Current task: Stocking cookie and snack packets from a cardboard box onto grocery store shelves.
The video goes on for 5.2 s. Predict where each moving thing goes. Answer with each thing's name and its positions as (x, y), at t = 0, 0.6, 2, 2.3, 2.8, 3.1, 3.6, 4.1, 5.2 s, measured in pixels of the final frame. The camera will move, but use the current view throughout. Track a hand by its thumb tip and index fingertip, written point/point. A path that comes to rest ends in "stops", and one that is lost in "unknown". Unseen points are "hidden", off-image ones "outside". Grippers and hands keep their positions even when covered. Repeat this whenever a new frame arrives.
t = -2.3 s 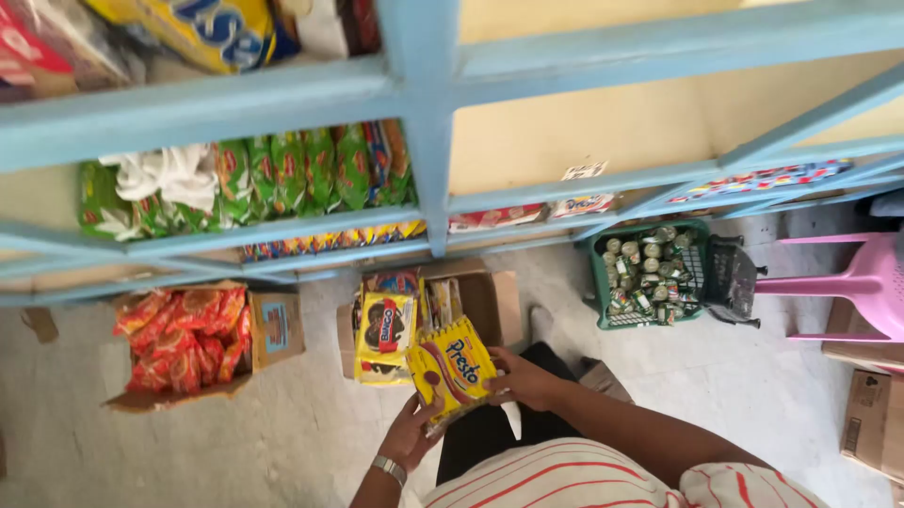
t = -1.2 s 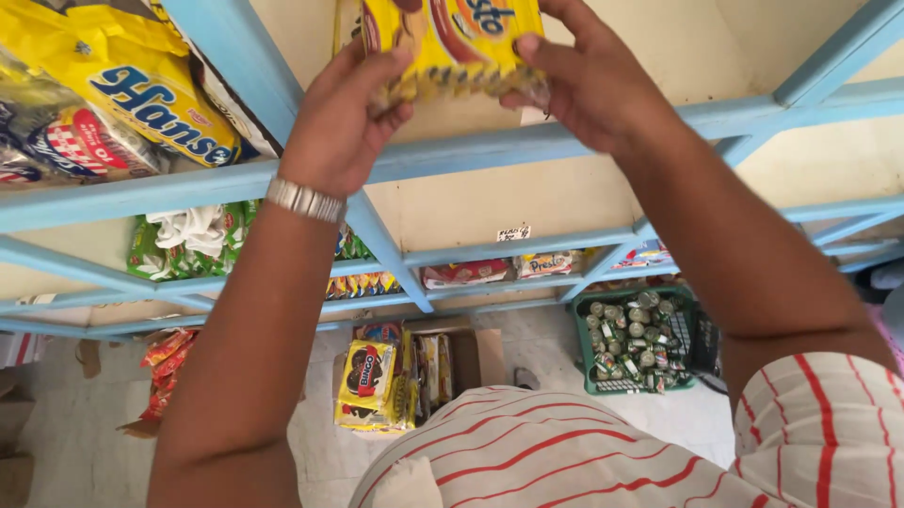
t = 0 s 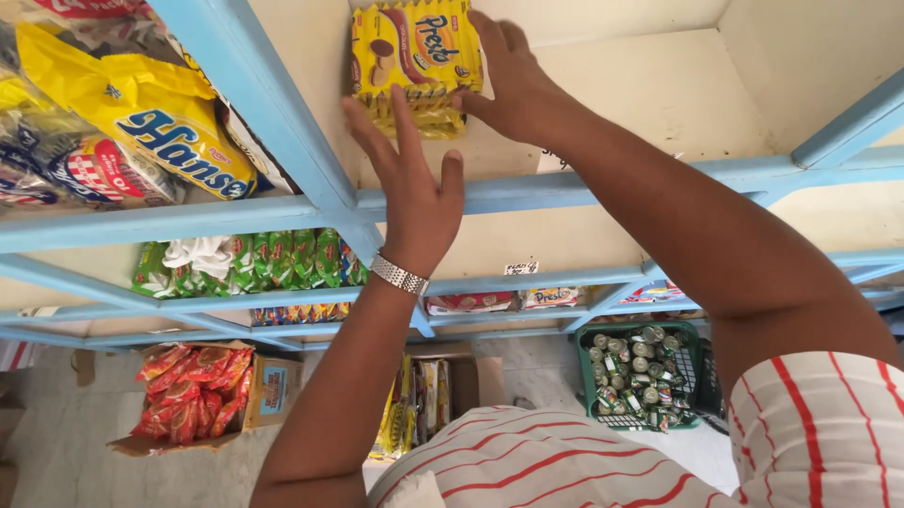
yellow Presto cookie pack: (414, 54) (410, 86) (456, 131) hidden hidden hidden hidden hidden hidden
yellow Bingo cookie pack: (388, 416) (388, 416) (388, 416) (388, 416) (388, 416) (388, 416) (388, 416) (405, 417) (459, 434)
left hand: (453, 153)/(385, 88) (460, 163)/(405, 105) (460, 169)/(449, 126) (468, 170)/(451, 132) unknown
right hand: (458, 102)/(476, 8) (478, 112)/(466, 87) unknown

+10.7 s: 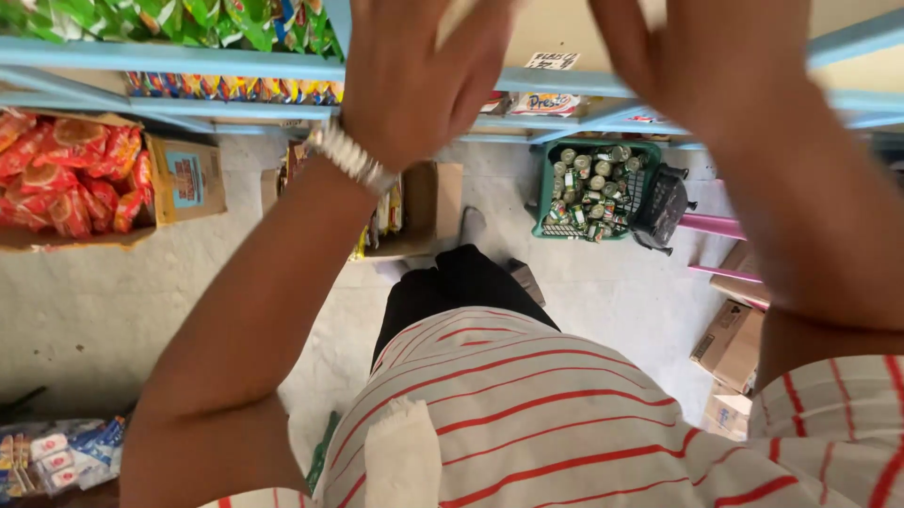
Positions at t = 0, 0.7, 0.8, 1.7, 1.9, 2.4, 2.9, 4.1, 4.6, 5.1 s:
yellow Bingo cookie pack: (312, 209) (312, 209) (312, 209) (327, 223) (325, 224) (366, 224) (420, 212) (436, 241) (449, 254) (476, 184)
open cardboard box of cookie packs: (388, 209) (388, 209) (388, 209) (363, 206) (359, 204) (394, 200) (411, 179) stops
brown and blue Wafrets pack: (317, 148) (317, 148) (317, 148) (326, 160) (325, 163) (361, 157) (405, 148) (412, 151) stops

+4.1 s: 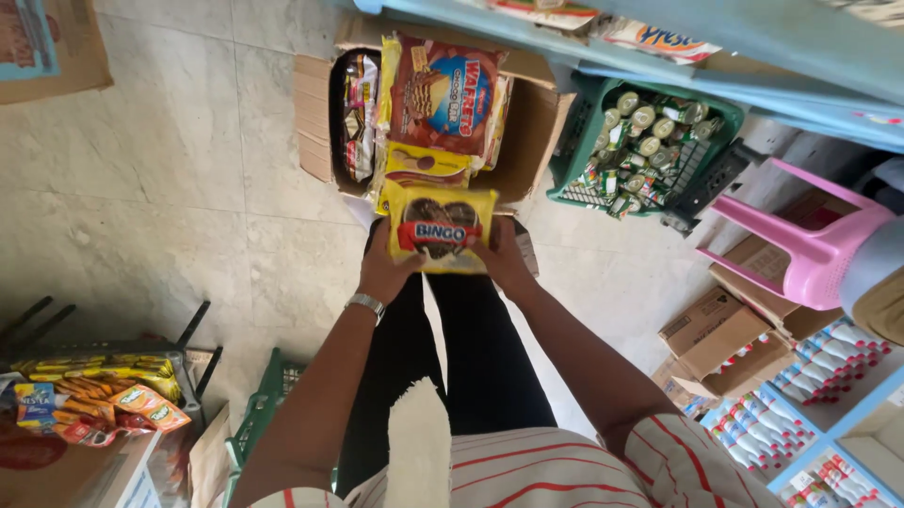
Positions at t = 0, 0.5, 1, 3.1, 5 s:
yellow Bingo cookie pack: (439, 231) (475, 309) (684, 377) hidden hidden
left hand: (423, 258)/(389, 216) (438, 341)/(447, 247) outside/(549, 288) unknown
right hand: (470, 240)/(487, 215) (519, 316)/(518, 271) (695, 424)/(692, 312) unknown

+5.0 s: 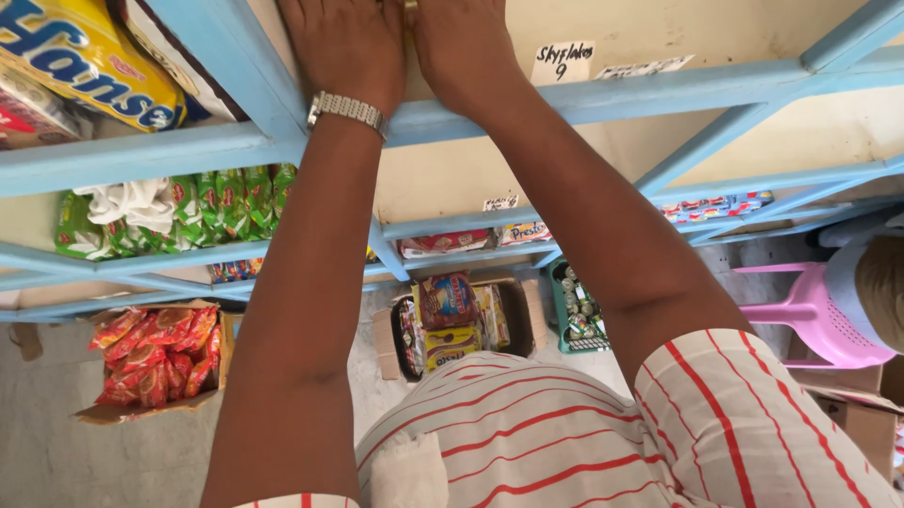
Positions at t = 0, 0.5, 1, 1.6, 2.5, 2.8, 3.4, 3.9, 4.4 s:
yellow Presto cookie pack: (452, 349) (452, 349) (452, 349) (452, 349) (428, 372) (427, 399) (416, 380) (425, 349) (440, 290)

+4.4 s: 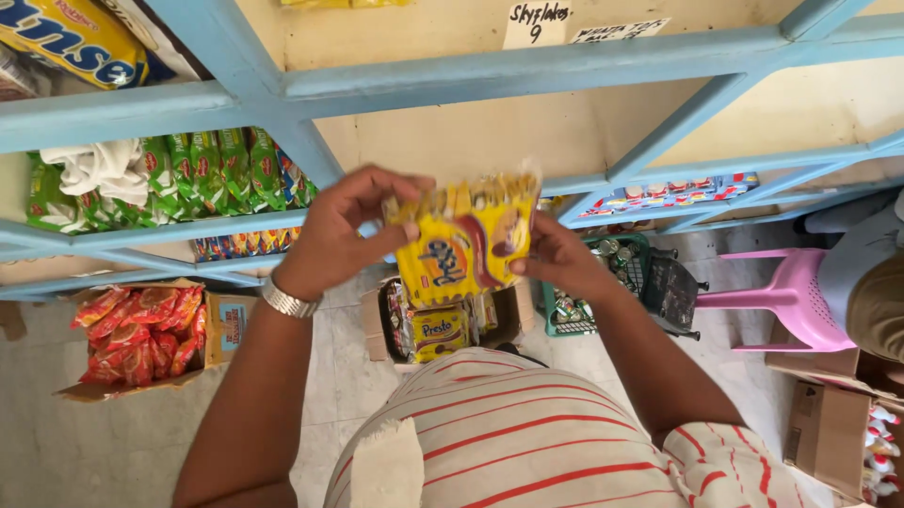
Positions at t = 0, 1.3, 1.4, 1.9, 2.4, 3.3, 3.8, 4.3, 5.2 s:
yellow Presto cookie pack: (465, 240) outside outside outside outside outside hidden hidden hidden
left hand: (411, 232)/(412, 198) outside outside outside outside (412, 8)/outside unknown
right hand: (513, 270)/(502, 223) outside outside outside outside unknown

